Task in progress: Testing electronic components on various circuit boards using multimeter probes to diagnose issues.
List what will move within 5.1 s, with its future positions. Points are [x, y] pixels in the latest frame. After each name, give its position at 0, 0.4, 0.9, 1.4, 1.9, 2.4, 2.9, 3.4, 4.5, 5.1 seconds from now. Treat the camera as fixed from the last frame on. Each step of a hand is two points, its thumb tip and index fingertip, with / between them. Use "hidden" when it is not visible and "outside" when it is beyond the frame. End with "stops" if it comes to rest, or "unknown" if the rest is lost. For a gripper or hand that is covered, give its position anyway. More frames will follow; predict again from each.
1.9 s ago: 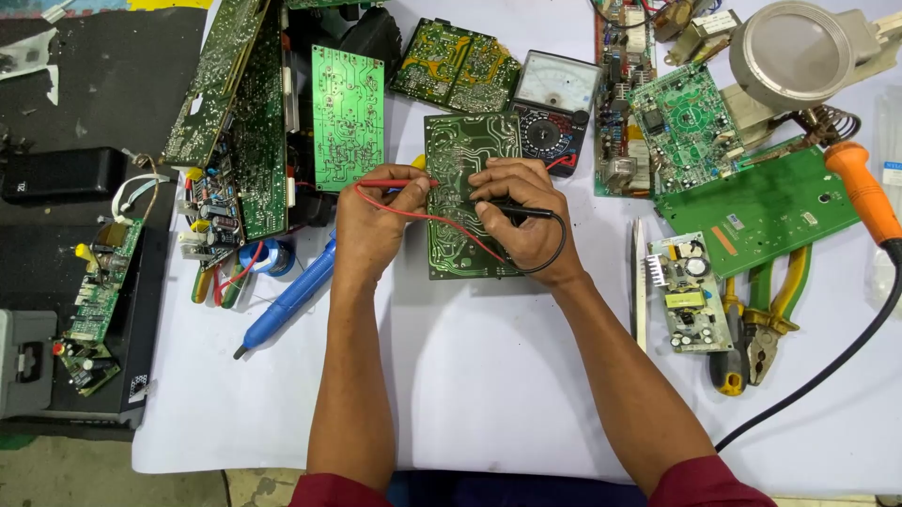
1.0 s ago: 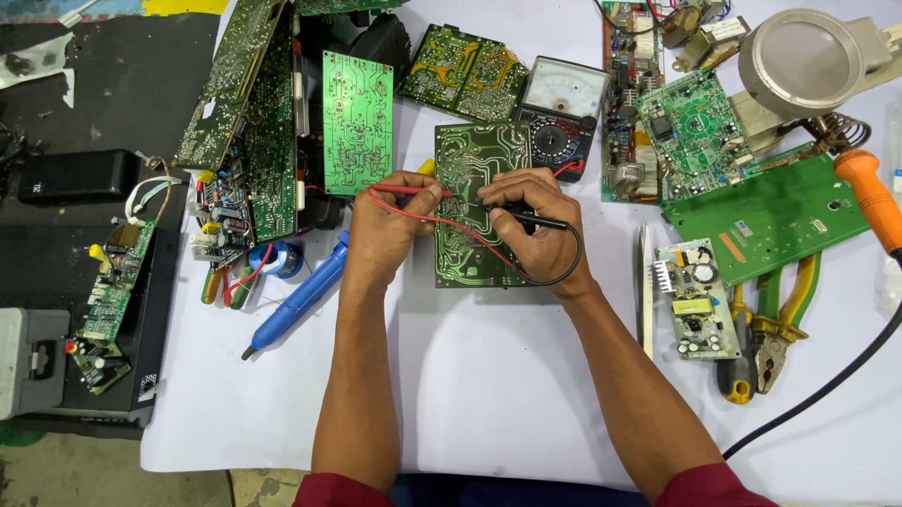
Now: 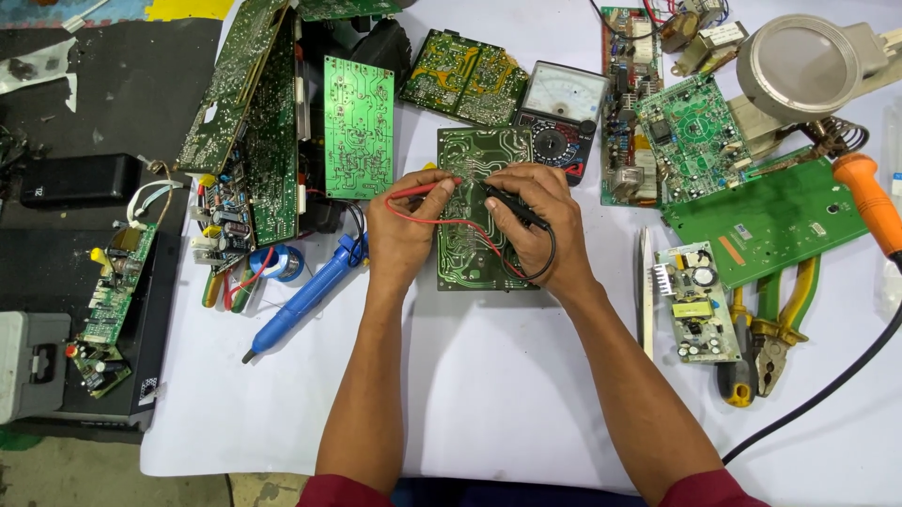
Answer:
black multimeter probe: [517, 207] [517, 209] [523, 220] [527, 227] stops
left hand: [452, 180]/[449, 171] [448, 178]/[447, 168] [442, 188]/[443, 184] [447, 202]/[448, 195] stops
right hand: [490, 198]/[490, 184] [488, 198]/[487, 186] [489, 210]/[485, 199] [491, 217]/[486, 210] stops

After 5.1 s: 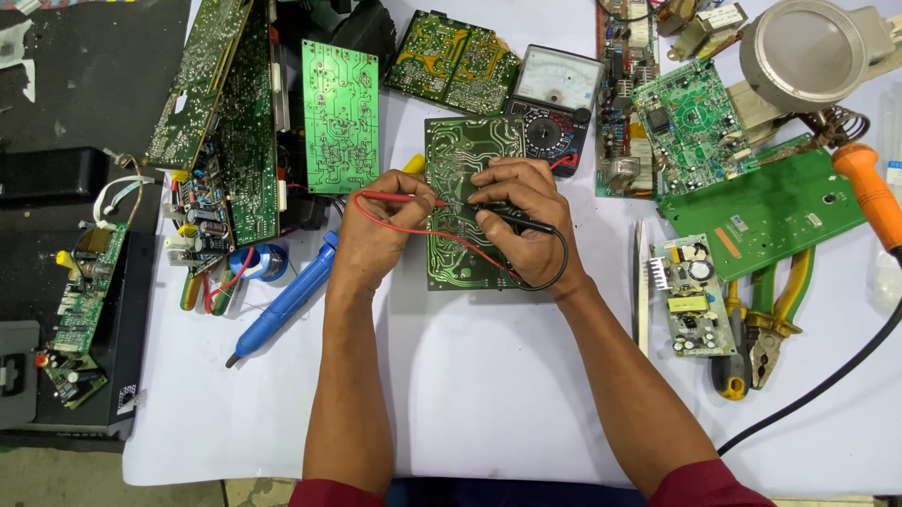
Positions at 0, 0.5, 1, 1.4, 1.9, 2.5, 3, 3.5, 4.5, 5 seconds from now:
dark green circuit board with silver traces: [476, 203] [477, 204] [477, 204] [477, 204] [478, 205] [479, 205] [482, 188] [491, 180] [511, 183] [498, 184]
red multimeter probe: [402, 197] [402, 200] [403, 201] [402, 200] [400, 202] [401, 201] [407, 202] [418, 198] [432, 205] [420, 202]
black multimeter probe: [519, 220] [519, 222] [518, 223] [521, 223] [526, 226] [528, 226] [542, 214] [553, 217] [585, 190] [568, 190]
left hand: [435, 198]/[436, 193] [433, 199]/[436, 192] [434, 203]/[437, 196] [435, 203]/[436, 196] [434, 205]/[433, 195] [430, 203]/[431, 197] [424, 191]/[432, 188] [436, 191]/[442, 186] [454, 197]/[458, 197] [443, 190]/[448, 191]
right hand: [479, 211]/[473, 203] [479, 213]/[473, 204] [479, 213]/[473, 205] [479, 214]/[475, 207] [481, 219]/[476, 212] [482, 221]/[477, 216] [502, 208]/[485, 199] [513, 206]/[499, 197] [544, 177]/[532, 167] [528, 176]/[518, 162]

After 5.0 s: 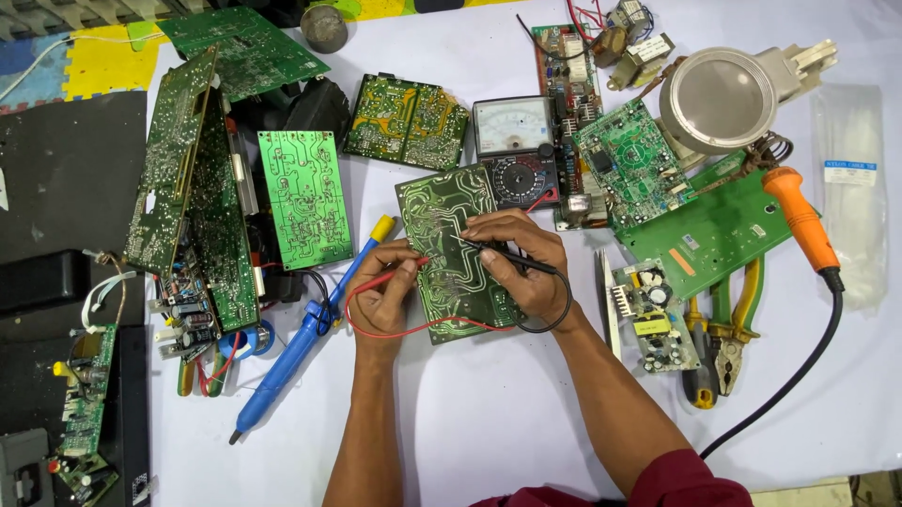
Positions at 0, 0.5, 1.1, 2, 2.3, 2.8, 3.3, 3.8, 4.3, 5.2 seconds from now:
dark green circuit board with silver traces: [458, 253] [450, 254] [425, 256] [433, 253] [464, 257] [463, 237] [460, 235] stops
red multimeter probe: [390, 275] [376, 270] [359, 272] [374, 268] [402, 258] [399, 230] [403, 242] [412, 240] [410, 241] [399, 246]
black multimeter probe: [519, 259] [550, 223] [486, 213] [579, 358] [590, 356] [591, 331] [503, 200] [503, 236] [499, 240] [502, 245]
black analog multimeter: [516, 154] [516, 154] [509, 159] [587, 300] [596, 295] [593, 283] stops
left hand: [410, 262]/[415, 259] [393, 255]/[398, 250] [373, 256]/[382, 251] [389, 254]/[396, 247] [416, 245]/[426, 243] [418, 215]/[427, 214] [423, 232]/[419, 220] [429, 233]/[427, 224] [427, 233]/[425, 222] [411, 232]/[412, 231]
right hand: [481, 250]/[471, 238] [539, 190]/[535, 169] [479, 208]/[526, 137] [552, 339]/[603, 294] [559, 329]/[607, 289] [556, 300]/[538, 268] [479, 183]/[486, 172] [472, 207]/[473, 202] [464, 214]/[472, 210] [465, 231]/[463, 227]

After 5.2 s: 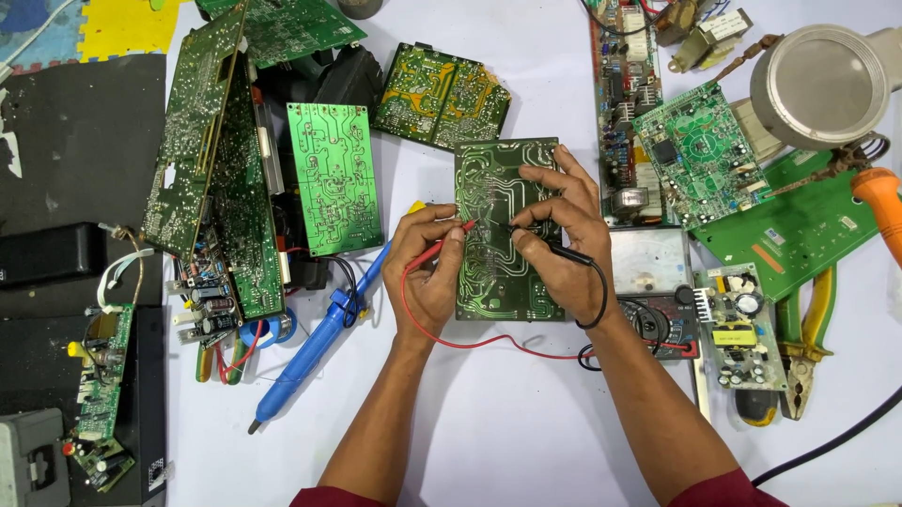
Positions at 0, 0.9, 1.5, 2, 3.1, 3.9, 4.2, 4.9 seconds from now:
red multimeter probe: [441, 244] [436, 245] [438, 254] [437, 254] stops
left hand: [456, 229]/[456, 227] [449, 228]/[452, 229] [453, 235]/[455, 240] [452, 234]/[455, 238] [463, 253]/[459, 248] stops

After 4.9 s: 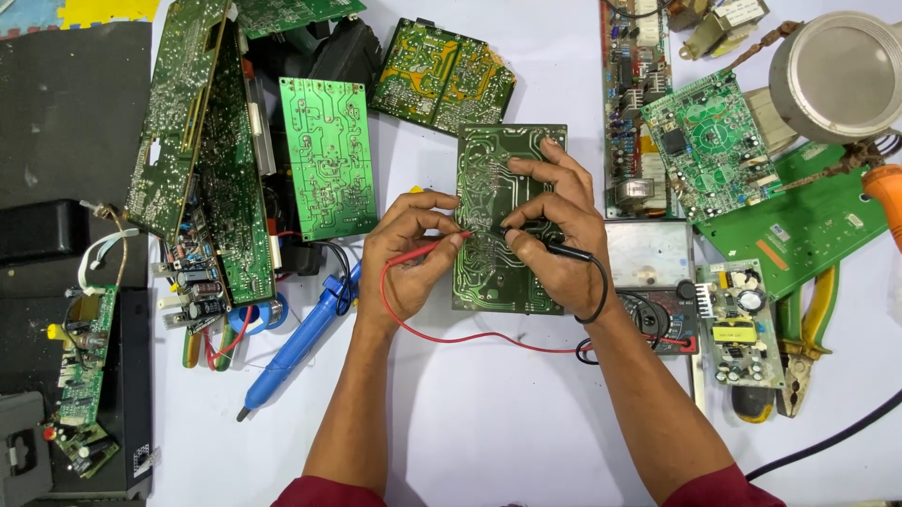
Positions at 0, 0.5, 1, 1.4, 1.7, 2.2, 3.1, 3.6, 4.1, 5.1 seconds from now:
dark green circuit board with silver traces: [512, 218] [509, 219] [514, 217] [514, 217] [512, 218] [521, 211] [382, 171] [362, 157] [371, 150] [371, 150]
bright green rectangular circuit board: [327, 158] [327, 158] [331, 156] [338, 158] [369, 174] [403, 182] [518, 416] [524, 398] [507, 301] [528, 240]
red multimeter probe: [428, 248] [425, 245] [364, 241] [365, 227] [361, 229] [334, 234] [470, 359] [473, 347] [429, 282] [422, 307]
black multimeter probe: [555, 248] [557, 238] [587, 203] [587, 200] [584, 198] [601, 197] [451, 144] [431, 131] [653, 214] [597, 218]
left hand: [457, 238]/[455, 232] [457, 233]/[455, 228] [339, 198]/[328, 159] [346, 201]/[285, 167] [352, 203]/[331, 179] [373, 208]/[367, 190] [495, 391]/[514, 375] [500, 379]/[521, 362] [465, 297]/[476, 280] [416, 307]/[420, 285]
right hand: [508, 231]/[505, 227] [515, 212]/[512, 206] [567, 169]/[563, 158] [567, 172]/[573, 132] [561, 173]/[565, 135] [579, 172]/[583, 136] [423, 127]/[424, 84] [402, 115]/[402, 75] [631, 177]/[581, 163] [556, 192]/[557, 218]

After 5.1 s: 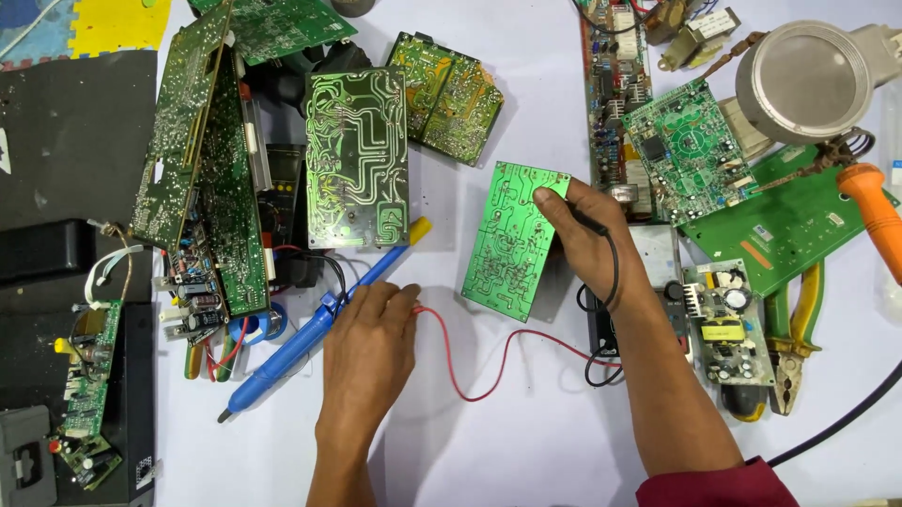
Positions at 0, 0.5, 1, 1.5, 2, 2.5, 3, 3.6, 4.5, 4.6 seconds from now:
bright green rectangular circuit board: [516, 241] [508, 238] [510, 239] [540, 227] [539, 228] [580, 199] [593, 189] [609, 183] [470, 250] [469, 251]
red multimeter probe: [414, 310] [375, 316] [423, 313] [461, 275] [504, 332] [514, 320] [327, 401] [511, 242] [448, 286] [446, 278]
black multimeter probe: [581, 217] [550, 215] [546, 220] [579, 198] [577, 198] [643, 172] [663, 194] [692, 197] [539, 237] [520, 256]
blue desoldering pump with yellow cap: [324, 321] [313, 310] [377, 329] [403, 304] [467, 299] [489, 277] [275, 323] [519, 277] [536, 275] [536, 275]
left hand: [408, 309]/[412, 288] [358, 318]/[367, 298] [404, 310]/[421, 299] [442, 278]/[457, 264] [487, 300]/[500, 283] [498, 287]/[513, 273] [353, 322]/[356, 284] [516, 242]/[530, 213] [441, 299]/[458, 241] [448, 287]/[463, 236]
right hand: [540, 193]/[543, 219] [527, 208]/[562, 161] [529, 217]/[557, 168] [565, 197]/[588, 149] [589, 168]/[577, 150] [653, 156]/[653, 120] [641, 161]/[692, 113] [663, 152]/[726, 105] [500, 210]/[490, 199] [483, 224]/[479, 209]

